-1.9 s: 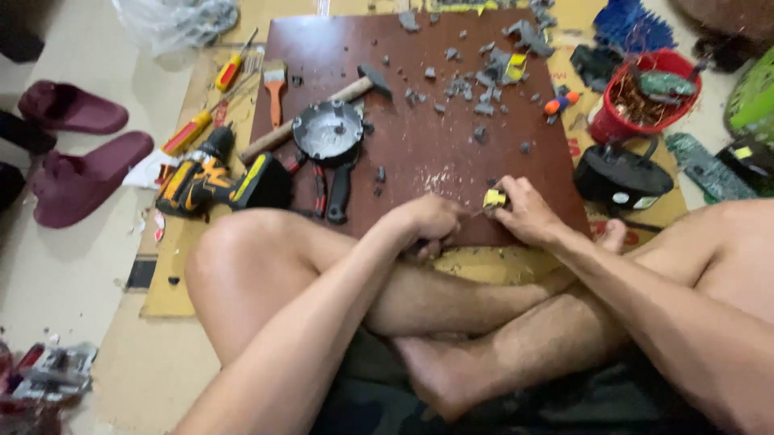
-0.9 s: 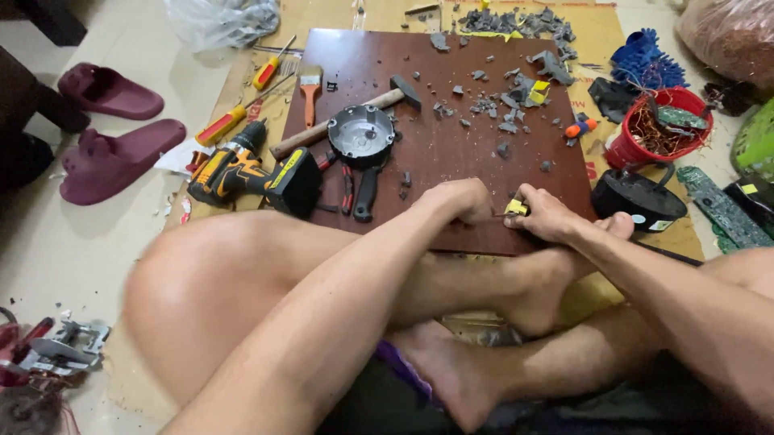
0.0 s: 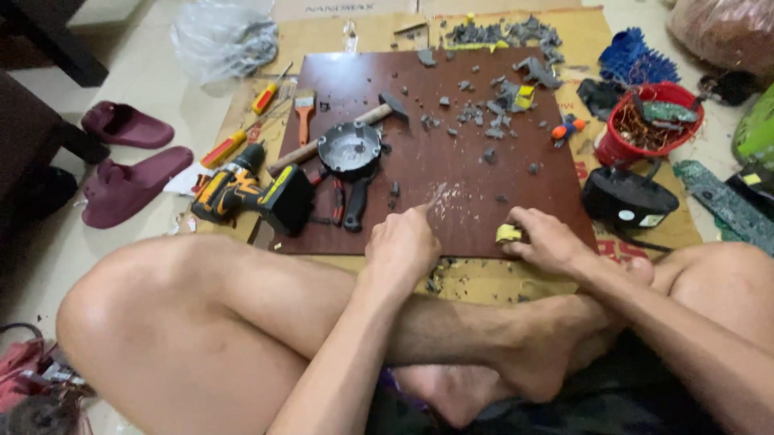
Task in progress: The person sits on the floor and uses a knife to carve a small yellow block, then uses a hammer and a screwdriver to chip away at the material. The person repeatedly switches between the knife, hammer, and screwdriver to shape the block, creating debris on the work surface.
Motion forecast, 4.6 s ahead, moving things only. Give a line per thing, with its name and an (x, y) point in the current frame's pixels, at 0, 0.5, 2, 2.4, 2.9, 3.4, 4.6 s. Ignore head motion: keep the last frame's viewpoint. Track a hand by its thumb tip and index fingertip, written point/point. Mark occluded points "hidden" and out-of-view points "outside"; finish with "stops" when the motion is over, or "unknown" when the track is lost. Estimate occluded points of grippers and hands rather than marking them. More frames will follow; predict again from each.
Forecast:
small yellow-taped transformer block: (508, 234) (523, 285) (501, 211) (497, 212) (489, 221) (488, 234) (468, 260)
purple-handled flat screwdriver: (429, 208) (429, 206) (479, 239) (483, 246) (450, 225) (435, 214) (435, 214)
left hand: (422, 239)/(432, 219) (431, 235)/(420, 248) (476, 257)/(479, 239) (484, 267)/(485, 247) (451, 244)/(445, 228) (478, 258)/(472, 228) (489, 262)/(480, 251)
right hand: (504, 252)/(508, 227) (521, 310)/(532, 317) (497, 214)/(505, 207) (496, 217)/(498, 214) (482, 225)/(490, 211) (492, 234)/(497, 233) (482, 263)/(482, 274)

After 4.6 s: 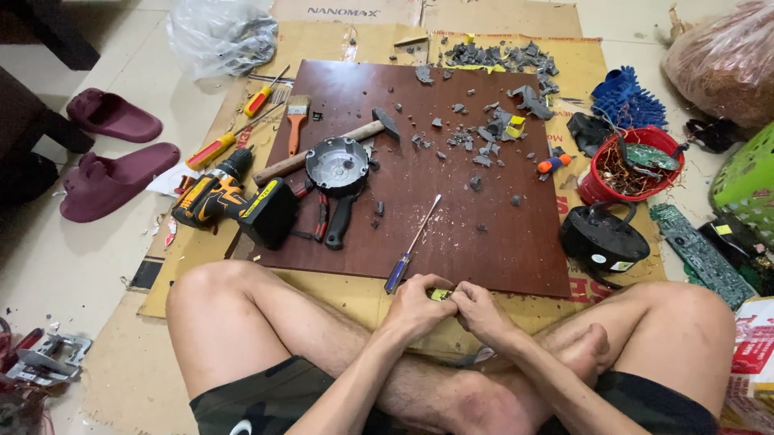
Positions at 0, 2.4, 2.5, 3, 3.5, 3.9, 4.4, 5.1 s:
small yellow-taped transformer block: (440, 295) (444, 291) (445, 287) (442, 291) (461, 285) (444, 299) (445, 293) (441, 305)
left hand: (459, 303)/(452, 288) (240, 240)/(235, 235) (239, 249)/(237, 240) (203, 194)/(211, 197) (432, 258)/(419, 238) (447, 295)/(441, 284) (440, 283)/(438, 287) (451, 282)/(446, 295)
right hand: (455, 297)/(454, 308) (454, 283)/(454, 298) (454, 281)/(453, 296) (451, 284)/(450, 299) (473, 280)/(467, 291) (451, 289)/(448, 300) (452, 284)/(453, 297) (447, 291)/(451, 309)

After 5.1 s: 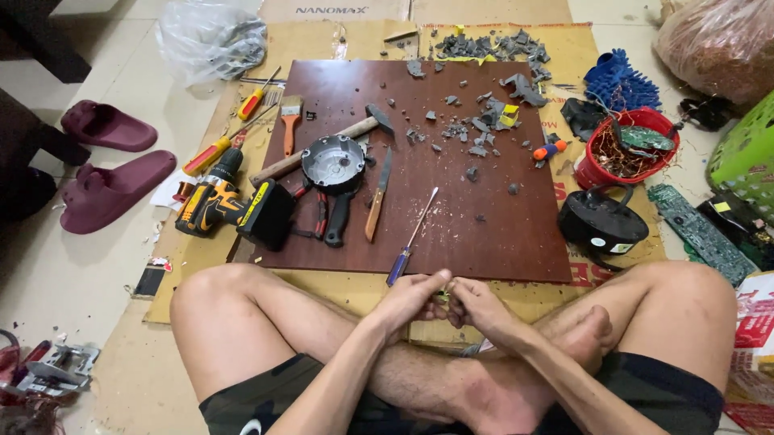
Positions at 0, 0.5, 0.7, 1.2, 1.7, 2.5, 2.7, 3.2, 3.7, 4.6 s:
small yellow-taped transformer block: (443, 296) (439, 287) (440, 285) (436, 279) (440, 284) (439, 270) (446, 281) (448, 270) (487, 247) (505, 252)
wooden-handled knife: (379, 196) (379, 196) (379, 196) (379, 196) (379, 196) (379, 196) (379, 196) (379, 196) (386, 191) (459, 318)
left hand: (451, 273)/(447, 286) (438, 272)/(439, 283) (436, 271)/(440, 283) (429, 265)/(438, 276) (432, 272)/(439, 282) (434, 274)/(433, 262) (444, 283)/(443, 268) (444, 272)/(437, 268) (392, 222)/(379, 208) (460, 315)/(458, 312)
right hand: (447, 282)/(452, 299) (450, 277)/(461, 291) (451, 275)/(463, 287) (452, 266)/(452, 278) (450, 278)/(450, 286) (474, 248)/(471, 269) (449, 270)/(454, 291) (450, 267)/(446, 270) (492, 240)/(483, 251) (512, 236)/(487, 254)

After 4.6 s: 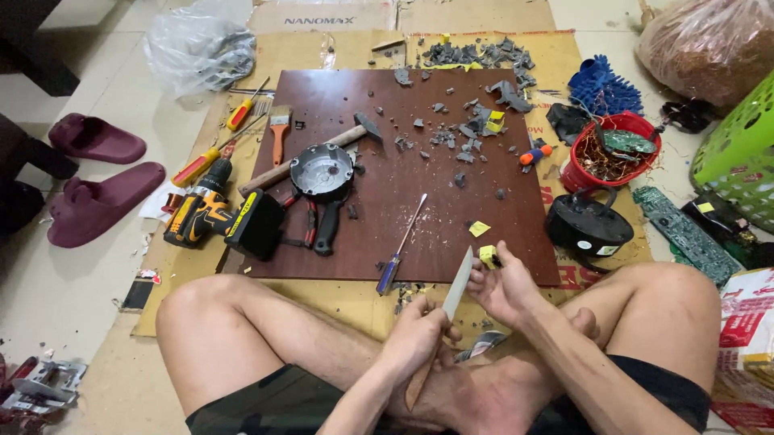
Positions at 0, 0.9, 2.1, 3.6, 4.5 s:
small yellow-taped transformer block: (490, 256) (476, 258) (475, 272) (480, 266) (482, 269)
wooden-handled knife: (441, 324) (448, 334) (462, 357) (454, 305) (458, 306)
left hand: (445, 321)/(443, 317) (456, 302)/(452, 333) (456, 301)/(456, 324) (473, 280)/(476, 263) (477, 284)/(480, 264)
right hand: (497, 241)/(473, 259) (483, 240)/(469, 269) (474, 256)/(484, 269) (489, 251)/(468, 268) (487, 248)/(473, 268)

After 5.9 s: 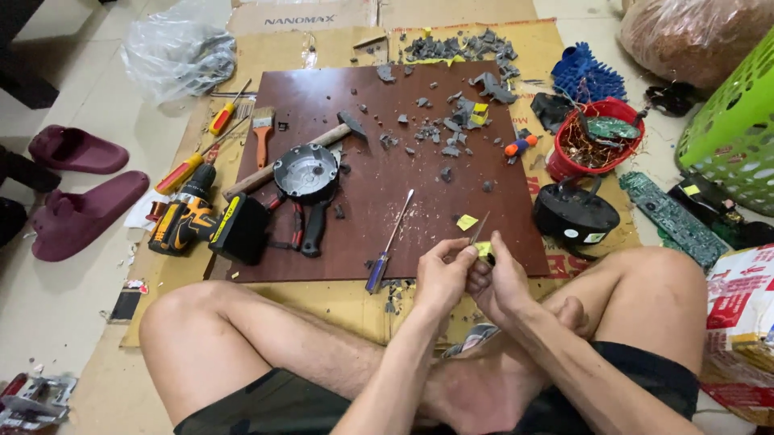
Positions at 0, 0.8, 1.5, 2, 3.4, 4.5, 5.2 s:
small yellow-taped transformer block: (484, 251) (465, 262) (458, 266) (460, 269) (463, 267) (494, 251) (462, 269)
wooden-handled knife: (463, 256) (448, 256) (438, 303) (429, 293) (425, 291) (440, 273) (427, 287)
long crumpled strip of yellow tape: hidden hidden hidden (440, 261) (443, 266) (471, 257) (445, 272)
left hand: (474, 248)/(470, 243) (457, 262)/(462, 260) (450, 251)/(451, 254) (434, 255)/(437, 257) (434, 237)/(430, 250) (464, 248)/(464, 254) (451, 263)/(450, 264)
right hand: (494, 232)/(470, 253) (463, 241)/(460, 267) (452, 236)/(448, 256) (460, 242)/(444, 269) (464, 243)/(458, 260) (484, 234)/(485, 254) (458, 241)/(462, 266)

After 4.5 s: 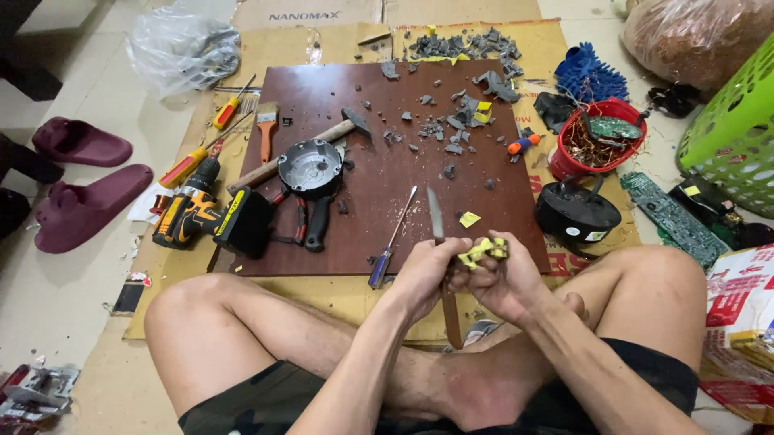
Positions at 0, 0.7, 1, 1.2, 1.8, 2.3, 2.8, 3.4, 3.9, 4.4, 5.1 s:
small yellow-taped transformer block: (497, 248) (466, 264) (471, 266) (481, 260) (501, 240) (501, 240) (493, 247) (478, 246) (475, 250) (463, 250) (446, 230)
wooden-handled knife: (444, 268) (431, 281) (441, 292) (445, 288) (405, 292) (386, 293) (436, 305) (433, 308) (431, 309) (409, 302) (346, 238)
long crumpled strip of yellow tape: (475, 253) (449, 267) (456, 268) (458, 258) (495, 237) (500, 222) (523, 240) stops
left hand: (468, 243)/(468, 250) (455, 258)/(454, 259) (453, 263)/(454, 264) (453, 257)/(454, 261) (424, 259)/(423, 264) (412, 198)/(424, 223) (461, 270)/(466, 280) (456, 275)/(459, 288) (451, 276)/(457, 295) (427, 268)/(419, 266) (355, 265)/(340, 235)
right hand: (488, 231)/(488, 250) (463, 236)/(466, 262) (470, 245)/(468, 273) (474, 238)/(476, 268) (512, 230)/(485, 226) (506, 230)/(485, 236) (502, 236)/(488, 249) (488, 242)/(483, 249) (482, 247)/(489, 249) (466, 248)/(479, 243) (499, 175)/(500, 164)

